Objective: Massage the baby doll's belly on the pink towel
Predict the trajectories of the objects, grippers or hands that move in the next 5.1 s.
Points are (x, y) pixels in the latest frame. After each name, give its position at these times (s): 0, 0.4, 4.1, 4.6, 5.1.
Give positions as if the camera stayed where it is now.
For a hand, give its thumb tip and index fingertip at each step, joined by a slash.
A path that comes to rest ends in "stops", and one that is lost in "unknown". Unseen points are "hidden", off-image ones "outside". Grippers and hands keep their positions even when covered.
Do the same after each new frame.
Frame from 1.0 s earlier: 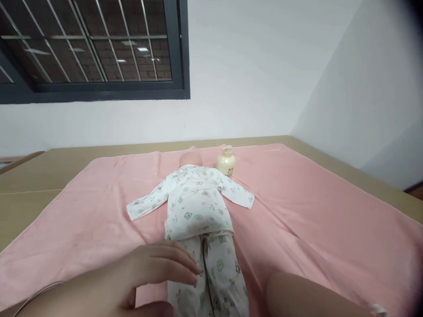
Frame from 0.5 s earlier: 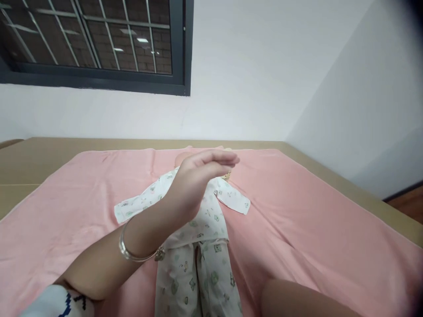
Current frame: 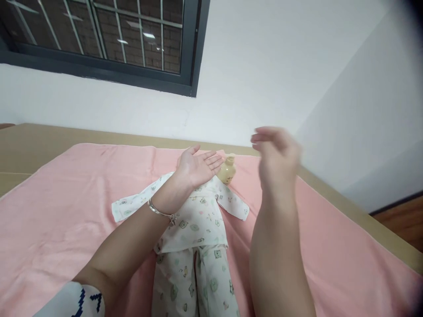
baby doll in white patterned pajamas: (193, 231) (193, 231) (193, 231) (193, 231) (191, 220)
left hand: (203, 145)/(215, 152) (204, 142)/(223, 145) (260, 288)/(259, 173) (191, 230)/(189, 200) (185, 177)/(187, 166)
right hand: (263, 144)/(255, 129) (215, 153)/(211, 144) unknown

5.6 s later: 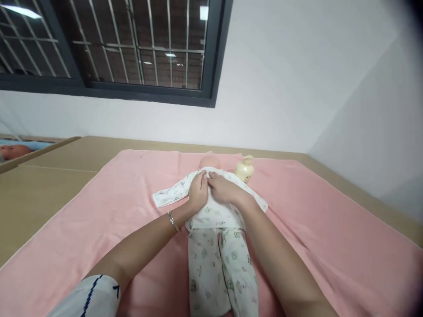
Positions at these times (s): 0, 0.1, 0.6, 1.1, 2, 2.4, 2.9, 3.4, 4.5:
baby doll in white patterned pajamas: (215, 217) (214, 216) (214, 216) (208, 218) (211, 218) (213, 217) (212, 219) (210, 219) (202, 218)
left hand: (205, 176)/(208, 170) (206, 176)/(208, 170) (206, 180)/(209, 173) (201, 179)/(206, 173) (203, 178)/(205, 172) (208, 182)/(207, 177) (206, 182)/(204, 178) (205, 180)/(202, 176) (203, 189)/(203, 180)
right hand: (211, 184)/(201, 179) (209, 179)/(202, 174) (213, 176)/(216, 172) (210, 178)/(209, 172) (209, 180)/(211, 171) (212, 179)/(210, 177) (210, 180)/(210, 176) (210, 183)/(209, 178) (210, 184)/(212, 181)

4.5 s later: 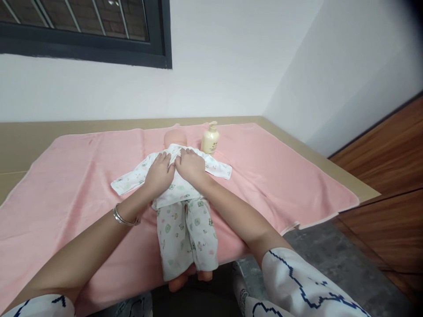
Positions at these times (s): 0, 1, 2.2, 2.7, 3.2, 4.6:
baby doll in white patterned pajamas: (180, 189) (183, 191) (182, 189) (183, 190) (188, 183) (182, 191)
left hand: (173, 163)/(172, 153) (173, 165)/(171, 155) (173, 165)/(171, 155) (173, 164)/(171, 154) (173, 165)/(171, 156) (172, 153)/(171, 149)
right hand: (179, 155)/(182, 153) (237, 167)/(234, 159) (217, 211)/(203, 191) unknown

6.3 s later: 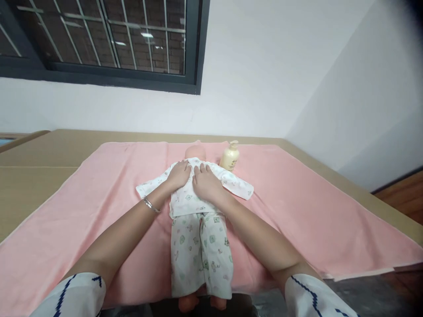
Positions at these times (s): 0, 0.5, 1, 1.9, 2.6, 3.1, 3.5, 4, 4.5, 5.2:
left hand: (189, 163)/(190, 162) (193, 167)/(193, 162) (194, 168)/(191, 161) (196, 172)/(194, 164) (191, 165)/(195, 167) (192, 166)/(191, 160) (197, 173)/(192, 163) (199, 176)/(196, 165) (195, 172)/(191, 163) (192, 168)/(190, 162)
right hand: (194, 174)/(196, 165) (196, 174)/(198, 164) (200, 164)/(202, 158) (201, 166)/(202, 161) (193, 179)/(197, 166) (198, 166)/(201, 159) (200, 165)/(200, 162) (202, 163)/(201, 164) (199, 166)/(198, 166) (205, 163)/(205, 166)

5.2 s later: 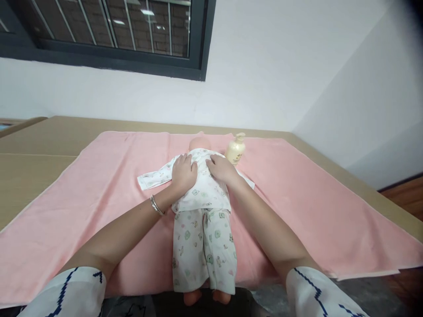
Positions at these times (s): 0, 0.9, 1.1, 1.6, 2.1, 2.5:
left hand: (194, 161)/(193, 155) (192, 159)/(192, 152) (194, 160)/(192, 153) (225, 143)/(231, 144) (218, 125)/(229, 131) (199, 132)/(214, 134)
right hand: (208, 157)/(208, 160) (200, 160)/(199, 151) (202, 161)/(198, 154) (249, 143)/(247, 128) (238, 146)/(237, 133) (235, 148)/(237, 133)

